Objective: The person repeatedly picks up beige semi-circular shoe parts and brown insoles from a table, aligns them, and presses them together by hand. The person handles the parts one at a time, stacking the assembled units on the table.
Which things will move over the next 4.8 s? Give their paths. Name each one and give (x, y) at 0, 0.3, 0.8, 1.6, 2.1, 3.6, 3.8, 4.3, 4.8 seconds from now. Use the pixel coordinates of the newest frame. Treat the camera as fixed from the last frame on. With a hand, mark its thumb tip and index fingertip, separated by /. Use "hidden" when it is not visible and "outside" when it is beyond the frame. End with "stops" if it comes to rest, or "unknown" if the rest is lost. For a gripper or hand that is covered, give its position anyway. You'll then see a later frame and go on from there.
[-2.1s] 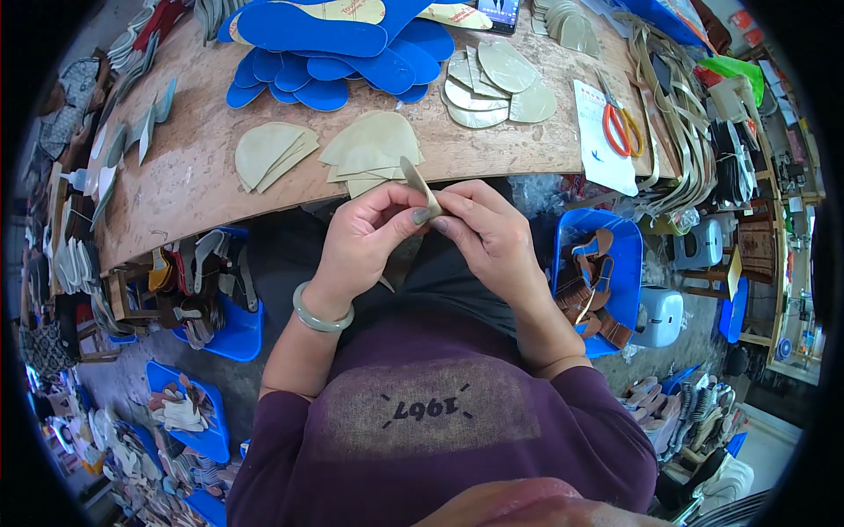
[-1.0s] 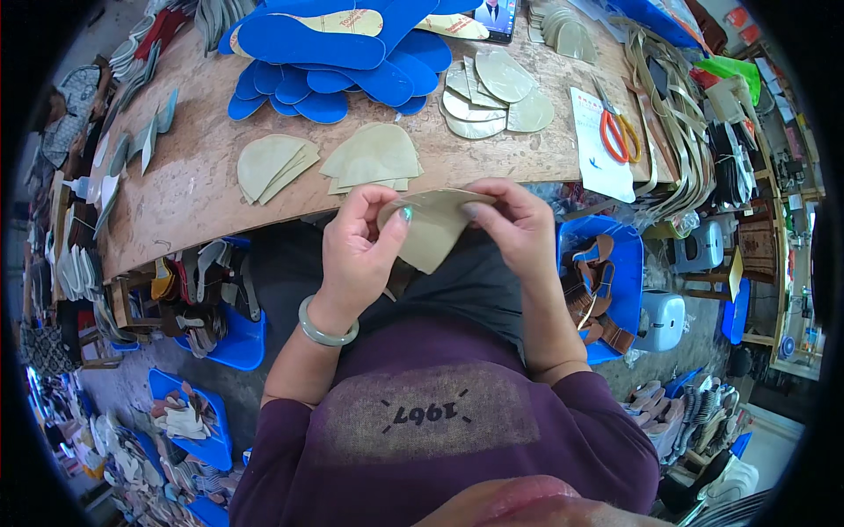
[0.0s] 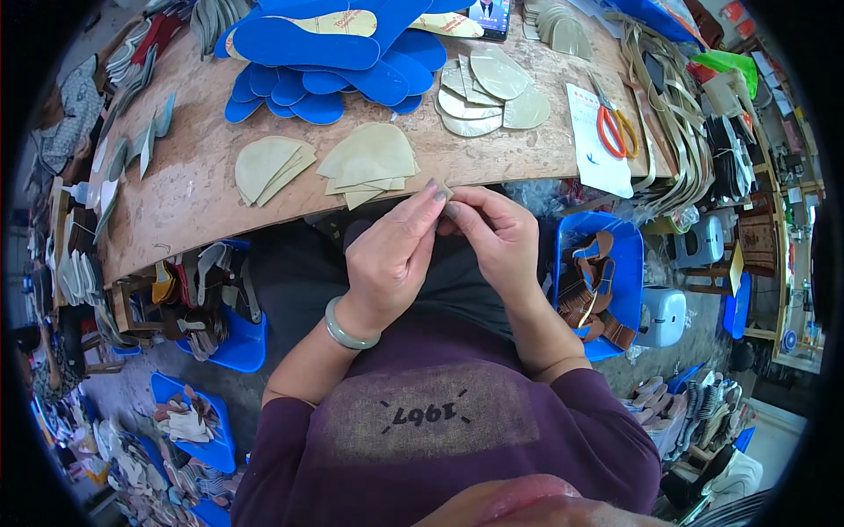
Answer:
beige semicircular shoe piece with brown back: (444, 199) (444, 196) (446, 194) (421, 215) (457, 203) (394, 199) (383, 218) (370, 207) (320, 188)
left hand: (428, 221)/(440, 194) (427, 220)/(441, 192) (431, 224)/(446, 196) (405, 204)/(412, 189) (431, 218)/(442, 202) (361, 157)/(371, 148) (370, 174)/(380, 161) (393, 238)/(381, 206) (292, 233)/(291, 224)
right hand: (452, 207)/(443, 196) (452, 208)/(442, 198) (457, 209)/(447, 201) (446, 223)/(438, 219) (443, 219)/(446, 229) (460, 233)/(446, 215) (435, 239)/(404, 239) (404, 235)/(392, 204) (363, 181)/(352, 170)

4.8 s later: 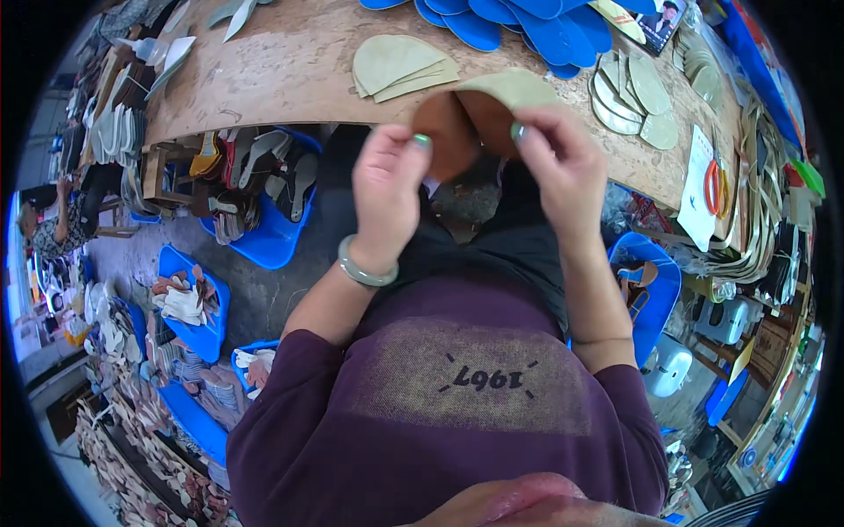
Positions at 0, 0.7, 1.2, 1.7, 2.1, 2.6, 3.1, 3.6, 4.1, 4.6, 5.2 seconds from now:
beige semicircular shoe piece with brown back: (501, 113) (360, 209) (528, 122) (556, 125) stops
beige semicircular shoe piece with brown back: (444, 134) (400, 54) stops
beige semicircular shoe piece with brown back: (649, 83) (649, 83) (649, 83) (651, 83) (578, 191) (574, 208) (579, 149) (579, 153) (593, 180) (550, 181) (536, 191)
clear plastic backing film: hidden hidden hidden hidden hidden hidden hidden hidden hidden (567, 194) (585, 199)
left hand: (418, 143)/(419, 133) (367, 176)/(384, 158) (527, 214)/(545, 213) (542, 227)/(555, 231) (510, 131)/(586, 193) (550, 193)/(558, 176) (542, 180)/(576, 146) (539, 186)/(580, 154) (558, 205)/(579, 167) (523, 149)/(530, 152) (503, 142)/(502, 137)
right hand: (525, 126)/(517, 109) (393, 172)/(348, 151) (534, 94)/(534, 81) (644, 98)/(645, 98) (629, 177)/(628, 171) (578, 184)/(579, 170) (572, 176)/(572, 162) (573, 187)/(567, 174) (579, 200)/(578, 193) (580, 207)/(576, 199) (609, 208)/(615, 207)

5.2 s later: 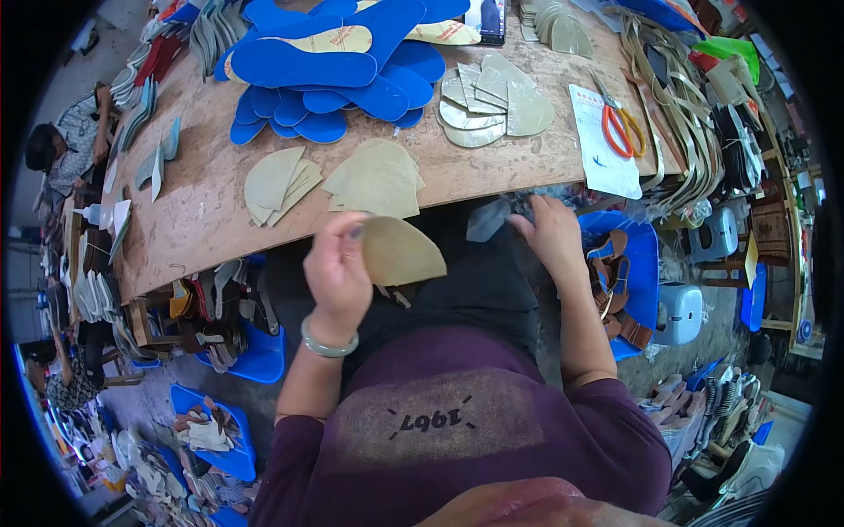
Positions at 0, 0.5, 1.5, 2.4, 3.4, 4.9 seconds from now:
beige semicircular shoe piece with brown back: (398, 252) (422, 235) (431, 224) (440, 227) (333, 232) (428, 227)
left hand: (353, 225)/(357, 218) (426, 266)/(405, 225) (417, 254)/(421, 210) (417, 250)/(416, 232) (299, 233)/(298, 226) (412, 265)/(412, 235)
right hand: (514, 216)/(521, 211) (430, 249)/(429, 241) (439, 237)/(434, 230) (431, 255)/(432, 249) (525, 229)/(542, 237) (429, 250)/(422, 246)

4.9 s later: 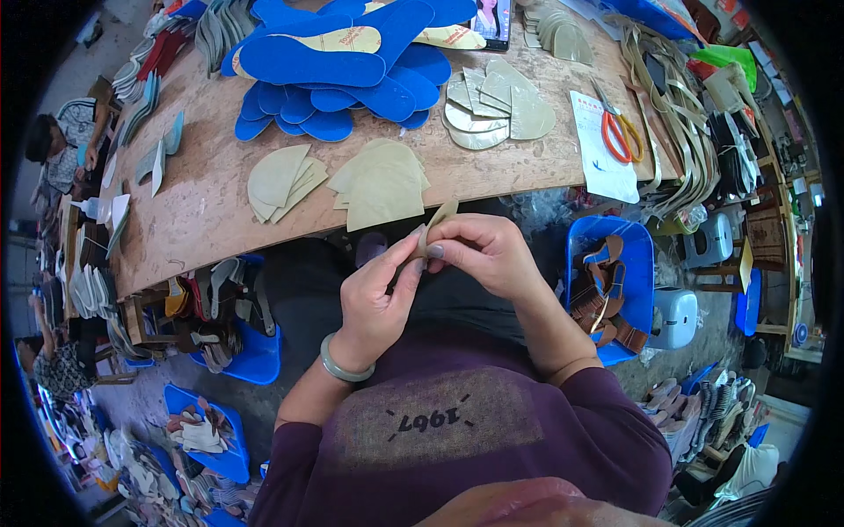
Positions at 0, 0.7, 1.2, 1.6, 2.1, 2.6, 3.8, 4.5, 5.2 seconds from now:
beige semicircular shoe piece with brown back: (435, 224) (437, 231) (436, 237) (435, 233) (433, 232) (431, 224) (403, 268) (252, 243) (394, 181)
beige semicircular shoe piece with brown back: hidden hidden hidden hidden hidden hidden (415, 296) (352, 239) (283, 172)
left hand: (417, 264)/(417, 234) (417, 266)/(421, 236) (414, 266)/(416, 245) (419, 264)/(420, 246) (407, 255)/(415, 243) (412, 256)/(420, 242) (376, 274)/(392, 253) (252, 279)/(236, 251) (436, 228)/(414, 173)
right hand: (434, 248)/(427, 245) (439, 253)/(431, 244) (435, 260)/(428, 254) (430, 259)/(428, 258) (427, 259)/(429, 255) (420, 251)/(433, 239) (417, 272)/(417, 257) (310, 122)/(306, 109) (533, 117)/(532, 99)

